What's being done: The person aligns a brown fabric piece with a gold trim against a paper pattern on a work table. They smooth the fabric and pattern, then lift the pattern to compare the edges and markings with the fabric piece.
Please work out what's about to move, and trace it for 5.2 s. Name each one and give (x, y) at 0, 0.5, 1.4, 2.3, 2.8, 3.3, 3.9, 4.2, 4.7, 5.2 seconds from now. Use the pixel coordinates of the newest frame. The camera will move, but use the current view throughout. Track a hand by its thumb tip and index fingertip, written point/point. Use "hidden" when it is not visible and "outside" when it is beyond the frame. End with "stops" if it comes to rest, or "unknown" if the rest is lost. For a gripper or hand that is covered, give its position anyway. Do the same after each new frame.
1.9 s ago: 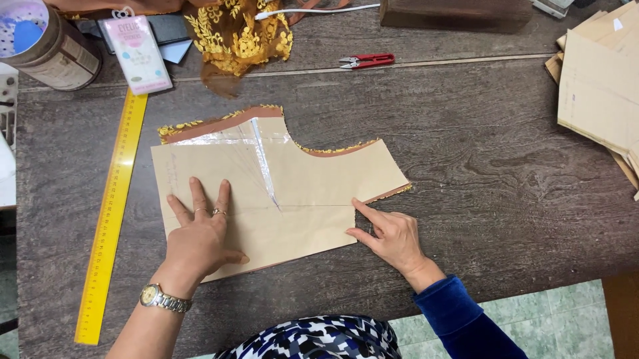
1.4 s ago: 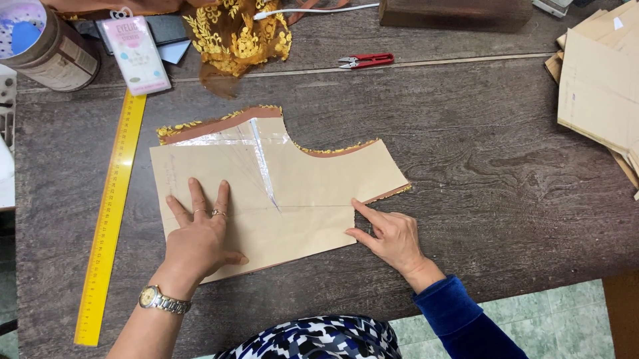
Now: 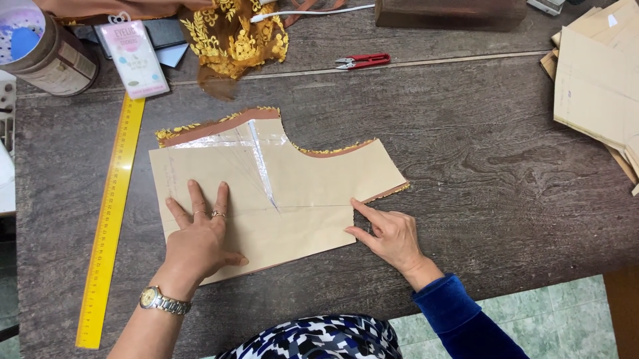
right hand: (351, 228)/(353, 201) (416, 184)/(422, 176) (400, 186)/(401, 175) (384, 203)/(383, 188) (386, 203)/(384, 187) (386, 204)/(384, 188) (367, 228)/(362, 219) (360, 231)/(360, 235) (354, 233)/(358, 235) (353, 236)/(358, 237)

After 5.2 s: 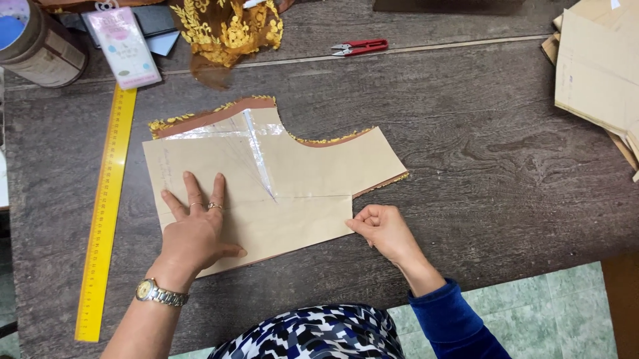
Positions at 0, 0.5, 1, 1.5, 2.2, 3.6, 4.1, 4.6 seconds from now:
left hand: (240, 261)/(217, 178) (241, 263)/(216, 179) (241, 264)/(215, 180) (239, 264)/(214, 181) (240, 261)/(215, 180) (241, 256)/(219, 177) (238, 259)/(216, 179) (228, 253)/(211, 181)
right hand: (351, 226)/(356, 227) (350, 226)/(355, 227) (348, 227)/(354, 228) (347, 228)/(353, 229) (347, 224)/(352, 228) (349, 222)/(355, 225) (346, 224)/(349, 196) (344, 226)/(351, 192)

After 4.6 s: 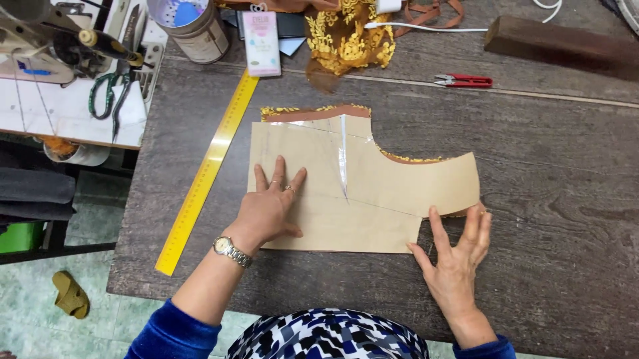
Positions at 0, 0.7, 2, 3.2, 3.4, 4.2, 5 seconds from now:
left hand: (299, 236)/(302, 169) (270, 231)/(243, 183) (272, 231)/(240, 195) (255, 228)/(241, 232) (259, 232)/(233, 237) (263, 236)/(229, 242) (264, 241)/(235, 244)
right hand: (411, 244)/(431, 212) (411, 248)/(411, 221) (412, 247)/(414, 221) (411, 250)/(410, 226) stops

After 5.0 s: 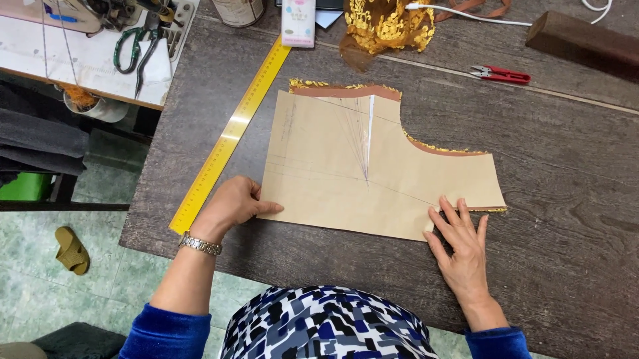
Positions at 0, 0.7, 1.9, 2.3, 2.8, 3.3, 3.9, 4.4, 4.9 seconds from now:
left hand: (281, 212)/(253, 211) (281, 208)/(251, 209) (266, 187)/(310, 155) (270, 184)/(327, 154) (319, 204)/(325, 154) (323, 205)/(326, 153) (280, 171)/(266, 170) (274, 170)/(264, 180) (270, 171)/(260, 178)
right hand: (427, 236)/(429, 211) (427, 237)/(429, 211) (432, 233)/(437, 205) (432, 231)/(437, 203) (433, 228)/(441, 200) (433, 229)/(441, 201) (430, 232)/(439, 202) (438, 229)/(444, 200) (439, 228)/(446, 199)

